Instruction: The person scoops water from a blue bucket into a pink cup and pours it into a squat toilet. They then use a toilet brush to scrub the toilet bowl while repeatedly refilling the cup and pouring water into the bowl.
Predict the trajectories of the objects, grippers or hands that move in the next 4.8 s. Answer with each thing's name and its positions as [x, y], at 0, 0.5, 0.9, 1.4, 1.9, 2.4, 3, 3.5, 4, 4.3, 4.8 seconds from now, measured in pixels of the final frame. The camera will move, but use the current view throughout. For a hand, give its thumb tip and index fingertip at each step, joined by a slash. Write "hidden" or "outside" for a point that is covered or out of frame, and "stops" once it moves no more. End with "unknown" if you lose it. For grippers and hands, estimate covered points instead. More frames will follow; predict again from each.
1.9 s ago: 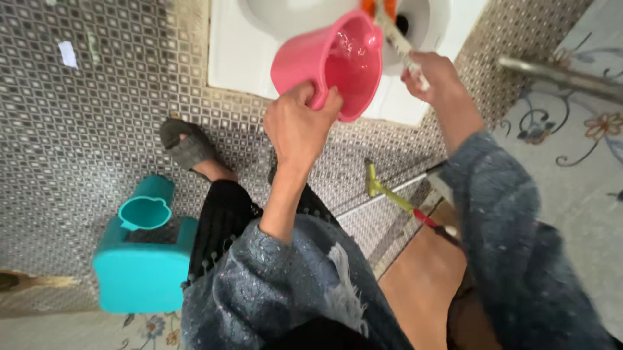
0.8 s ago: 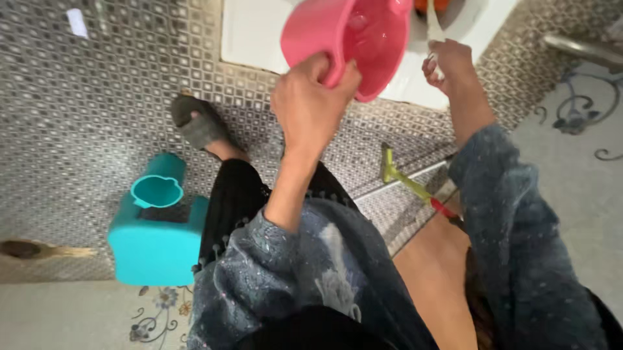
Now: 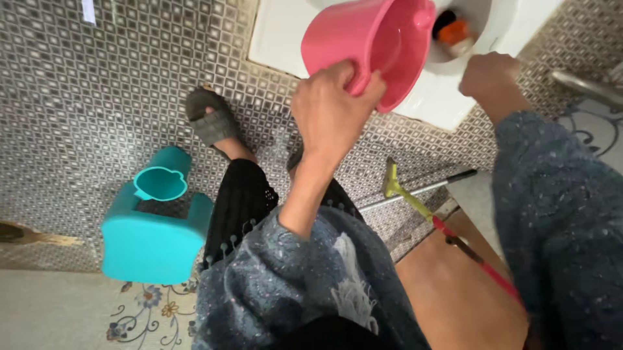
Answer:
pink plastic mug: [370, 47] [371, 50] [369, 46] [370, 59] [366, 54] [312, 46] [199, 39] outside outside [110, 33] outside
toilet brush with orange bristles and white handle: [467, 51] [458, 59] [459, 52] [461, 65] [456, 58] [364, 77] [340, 92] [312, 80] [316, 70] [302, 84] [252, 77]
left hand: [373, 72]/[351, 91] [375, 77]/[353, 91] [376, 76]/[354, 87] [377, 81]/[357, 92] [375, 81]/[354, 92] [343, 81]/[336, 87] [175, 55]/[175, 81] [237, 40]/[225, 22] outside/[140, 9] [88, 60]/[85, 90] outside
right hand: [471, 80]/[479, 59] [467, 86]/[473, 74] [467, 86]/[473, 73] [472, 86]/[472, 79] [466, 80]/[470, 79] [372, 108]/[375, 91] [345, 133]/[345, 119] [307, 115]/[322, 96] [315, 113]/[323, 92] [302, 130]/[310, 109] [250, 134]/[265, 115]

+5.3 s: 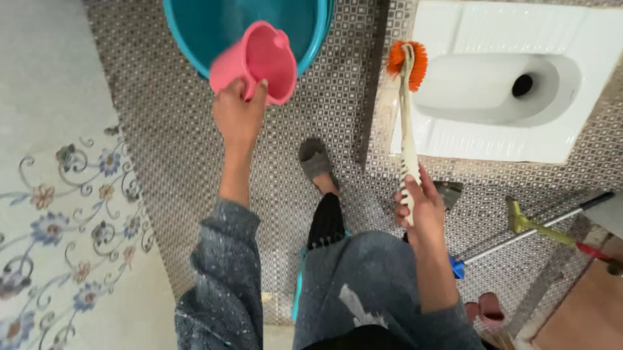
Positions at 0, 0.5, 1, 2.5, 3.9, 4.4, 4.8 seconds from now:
pink plastic mug: [255, 64] [243, 32] [255, 38] [443, 143] [498, 134] [561, 137] [512, 130]
toilet brush with orange bristles and white handle: [407, 132] [417, 100] [422, 117] [550, 206] [596, 228] [600, 226] [591, 129]
left hand: [266, 87]/[251, 101] [266, 52]/[249, 42] [239, 43]/[241, 48] [413, 157]/[405, 168] [499, 134]/[483, 132] [533, 147]/[514, 151] [483, 151]/[470, 152]
right hand: [411, 182]/[416, 165] [416, 162]/[428, 145] [422, 179]/[434, 161] [519, 241]/[511, 219] [550, 263]/[544, 241] [574, 266]/[571, 242] [594, 170]/[584, 163]

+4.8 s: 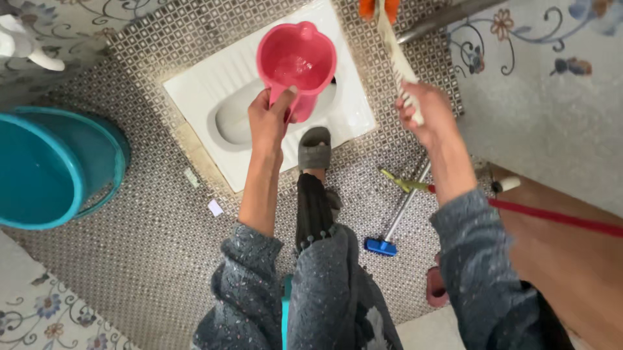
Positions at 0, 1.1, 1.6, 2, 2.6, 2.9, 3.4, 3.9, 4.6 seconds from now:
pink plastic mug: [297, 64] [341, 40] [285, 96] [277, 162] [202, 65] [202, 53] [154, 111] stops
toilet brush with orange bristles and white handle: [397, 56] hidden hidden hidden hidden hidden hidden outside outside
left hand: [294, 88]/[293, 94] [358, 29]/[349, 42] [289, 101]/[292, 114] [247, 188]/[253, 196] [120, 106]/[135, 111] [119, 79]/[138, 82] [118, 111]/[112, 104] [318, 226]/[305, 202] outside

